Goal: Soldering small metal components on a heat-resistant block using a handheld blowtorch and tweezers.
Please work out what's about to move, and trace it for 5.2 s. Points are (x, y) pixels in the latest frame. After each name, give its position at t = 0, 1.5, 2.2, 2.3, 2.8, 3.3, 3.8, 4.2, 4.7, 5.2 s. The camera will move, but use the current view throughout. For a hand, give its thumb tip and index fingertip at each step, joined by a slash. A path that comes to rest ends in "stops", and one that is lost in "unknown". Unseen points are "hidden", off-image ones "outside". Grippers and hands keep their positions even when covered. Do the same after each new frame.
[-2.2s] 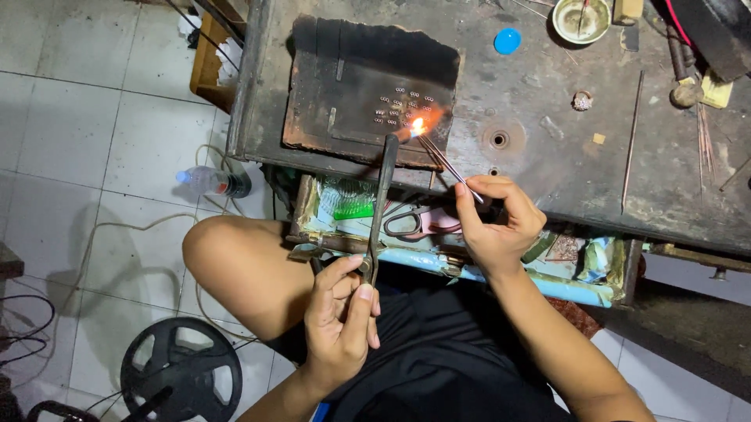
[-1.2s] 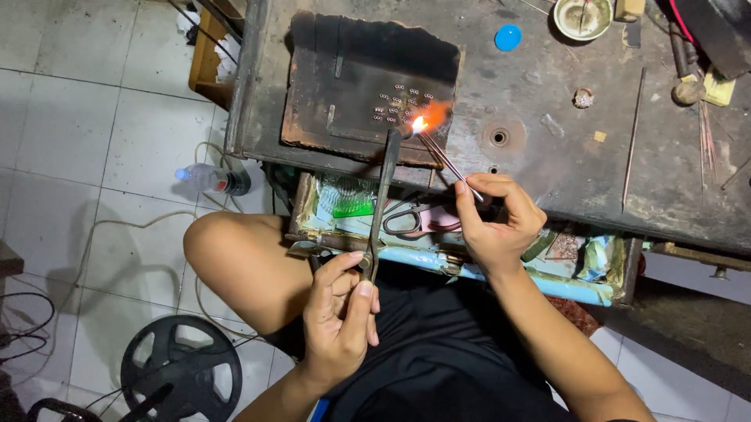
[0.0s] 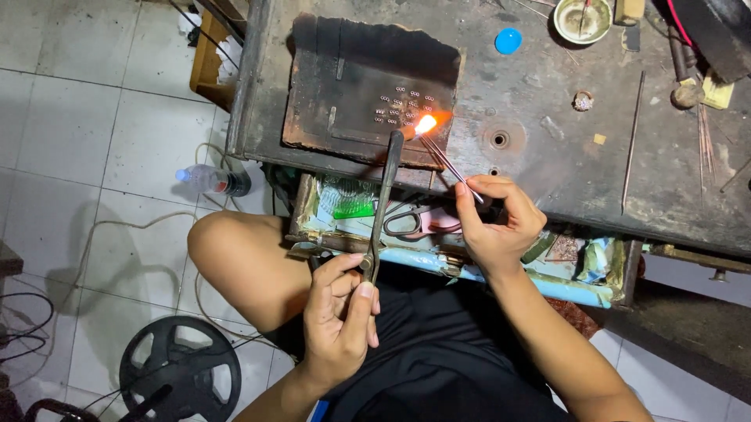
handheld blowtorch: (379, 215) (379, 212) (378, 204) (380, 204) (382, 205) (382, 205) (384, 203) stops
silver tweezers: (452, 169) (450, 169) (475, 153) (469, 157) (462, 159) stops
left hand: (366, 289)/(361, 259) (365, 285)/(361, 253) (364, 281)/(358, 250) (366, 279)/(362, 249) (367, 279)/(365, 249) (367, 279)/(363, 249) (369, 277)/(367, 248) stops
right hand: (461, 181)/(471, 190) (461, 182)/(470, 190) (484, 171)/(492, 176) (478, 171)/(486, 178) (472, 174)/(481, 180) stops

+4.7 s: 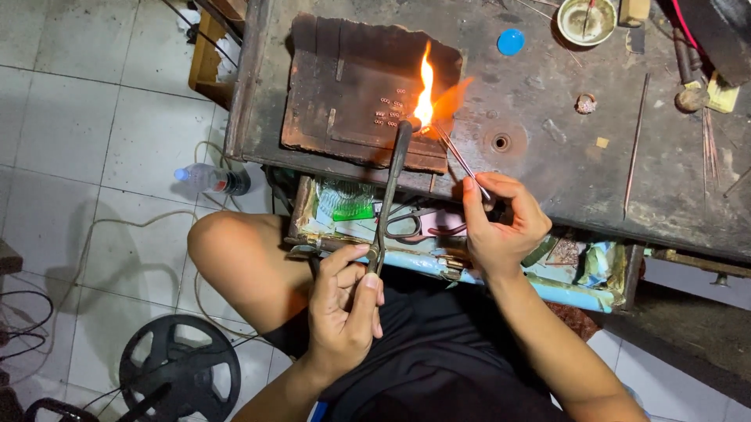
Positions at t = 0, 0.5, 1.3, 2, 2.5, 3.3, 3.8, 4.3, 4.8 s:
left hand: (370, 279)/(367, 251) (370, 277)/(367, 248) (368, 276)/(365, 247) (370, 270)/(369, 240) (370, 269)/(369, 240) (373, 266)/(372, 237) stops

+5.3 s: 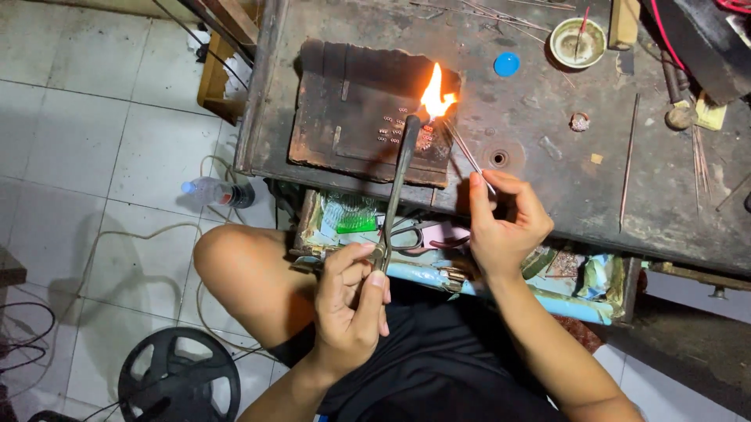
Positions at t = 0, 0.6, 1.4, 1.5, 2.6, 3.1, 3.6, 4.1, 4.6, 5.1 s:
handheld blowtorch: (393, 202) (393, 200) (391, 199) (391, 200) (391, 198) (390, 197) (392, 194) (394, 193) (324, 183) (204, 50)
silver tweezers: (469, 158) (464, 159) (462, 158) (464, 160) (462, 158) (462, 158) (462, 157) (467, 157) (516, 183) (501, 172)
left hand: (376, 277)/(373, 249) (377, 270)/(376, 241) (377, 270)/(374, 241) (376, 270)/(375, 243) (377, 269)/(376, 238) (375, 267)/(373, 239) (377, 262)/(377, 233) (379, 253)/(382, 225) (316, 242)/(315, 220) (199, 44)/(206, 48)
right hand: (480, 175)/(487, 177) (474, 176)/(479, 178) (471, 174)/(478, 179) (472, 175)/(478, 177) (471, 174)/(476, 177) (472, 173)/(477, 177) (470, 175)/(477, 178) (478, 177)/(486, 179) (524, 214)/(532, 225) (512, 204)/(522, 217)

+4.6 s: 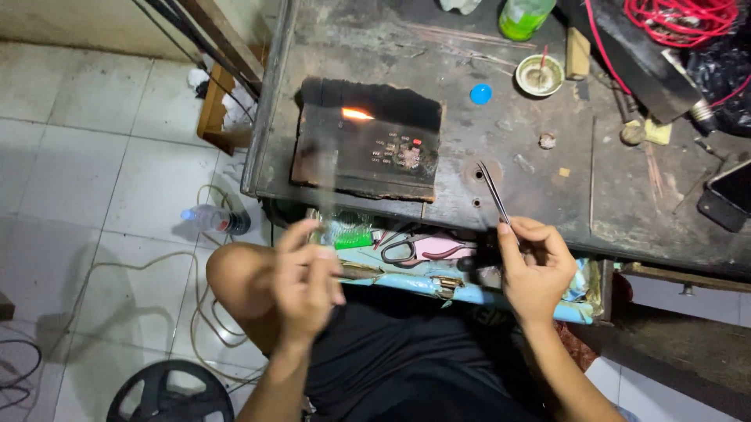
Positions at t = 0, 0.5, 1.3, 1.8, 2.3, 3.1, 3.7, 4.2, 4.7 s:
handheld blowtorch: (325, 199) (214, 88) hidden hidden hidden hidden hidden hidden hidden
silver tweezers: (495, 196) (481, 187) (505, 209) (493, 208) (478, 216) (497, 198) (511, 171) stops
blue-lined tool drawer: (448, 260) (448, 260) (448, 260) (448, 260) (448, 260) (444, 269) (446, 316) stops
left hand: (318, 253)/(317, 233) (210, 82)/(216, 85) (243, 272)/(245, 262) unknown
right hand: (504, 223)/(512, 232) (493, 214)/(503, 225) (515, 239)/(523, 256) (499, 237)/(510, 256) (489, 243)/(501, 260) (509, 213)/(518, 224) (524, 194)/(532, 196) (440, 300)/(438, 285) (421, 313)/(418, 309)

